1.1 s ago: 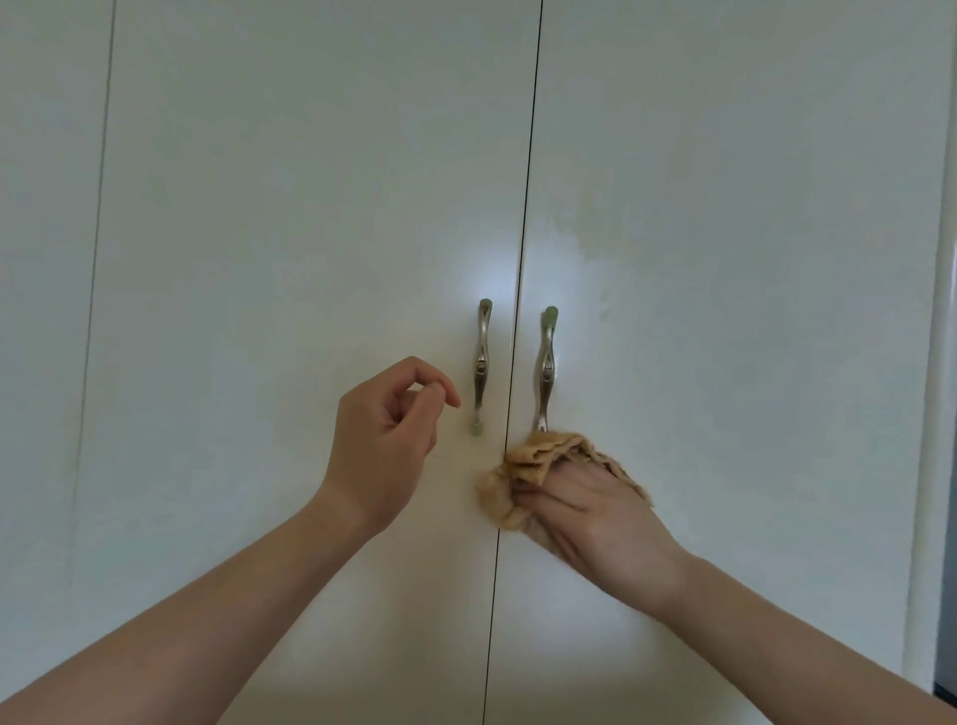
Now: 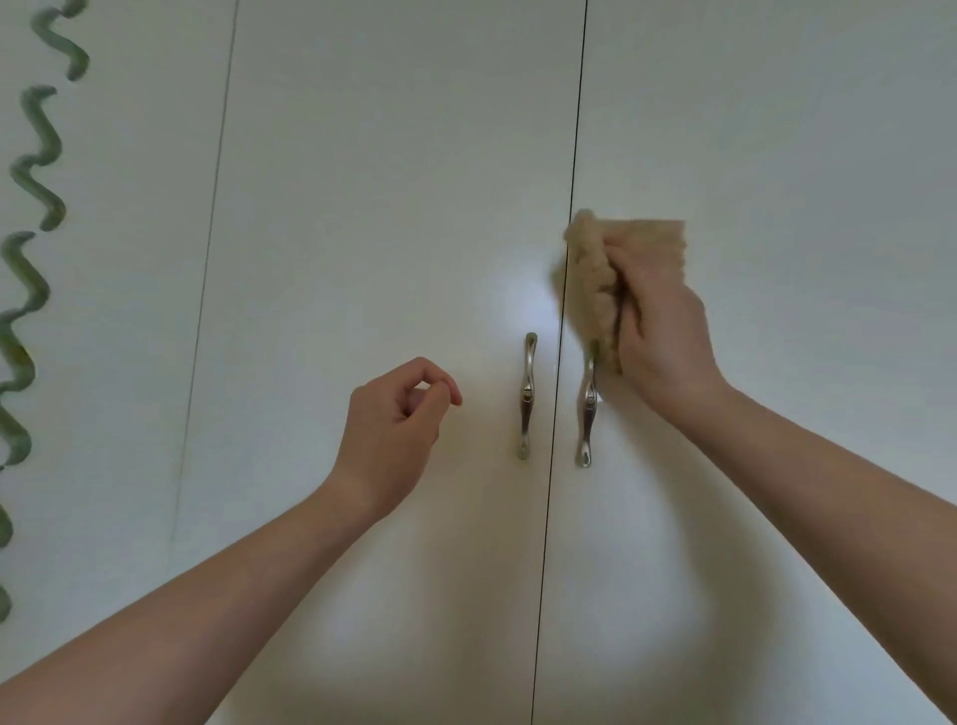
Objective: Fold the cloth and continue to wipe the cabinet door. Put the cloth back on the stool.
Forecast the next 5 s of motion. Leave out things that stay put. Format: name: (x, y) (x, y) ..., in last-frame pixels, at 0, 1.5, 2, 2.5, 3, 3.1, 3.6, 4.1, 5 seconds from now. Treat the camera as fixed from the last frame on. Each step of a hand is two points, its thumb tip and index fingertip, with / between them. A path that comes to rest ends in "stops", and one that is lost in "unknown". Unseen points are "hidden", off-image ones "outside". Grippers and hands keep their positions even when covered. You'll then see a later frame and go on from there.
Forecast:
tan ribbed cloth: (613, 262) (487, 520) (663, 53) outside outside outside outside outside outside
left hand: (431, 393)/(450, 410) (510, 412)/(511, 430) (650, 27)/(653, 30) outside outside outside outside outside outside
right hand: (618, 286)/(587, 261) (511, 415)/(521, 434) (619, 23)/(628, 29) outside outside outside outside outside outside

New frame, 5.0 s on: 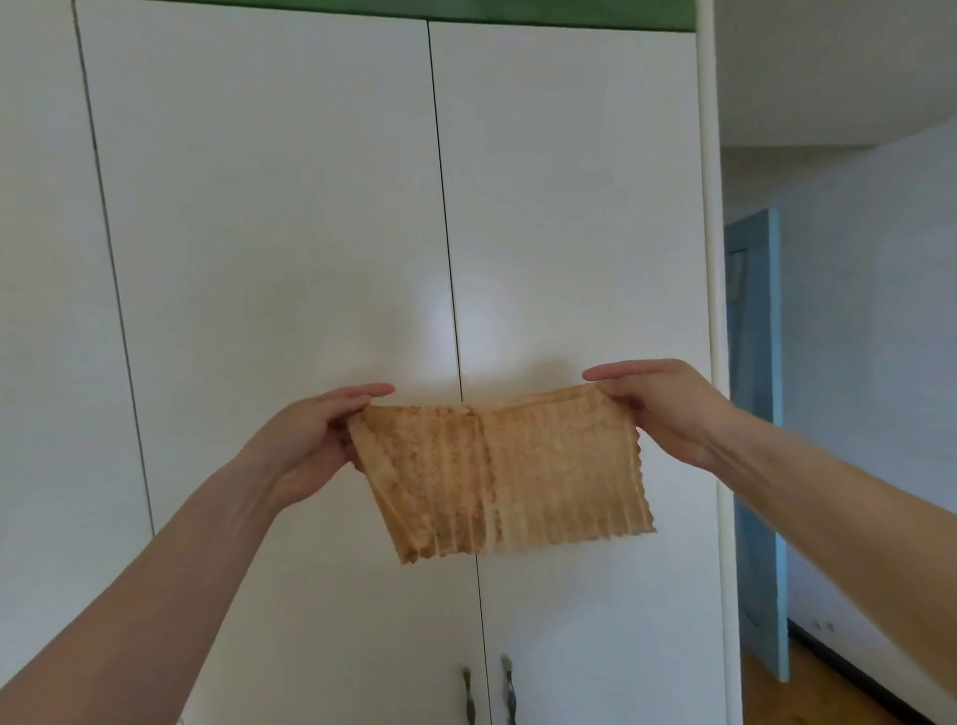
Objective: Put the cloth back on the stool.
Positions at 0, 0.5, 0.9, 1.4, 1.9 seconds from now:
tan ribbed cloth: (505, 472) (583, 493) (757, 551) (932, 652) outside
left hand: (372, 404)/(393, 396) (469, 440)/(483, 452) (695, 488)/(692, 509) (937, 620)/(939, 613) outside
right hand: (604, 393)/(586, 382) (664, 406)/(656, 428) (798, 460)/(791, 477) outside/(946, 602) outside

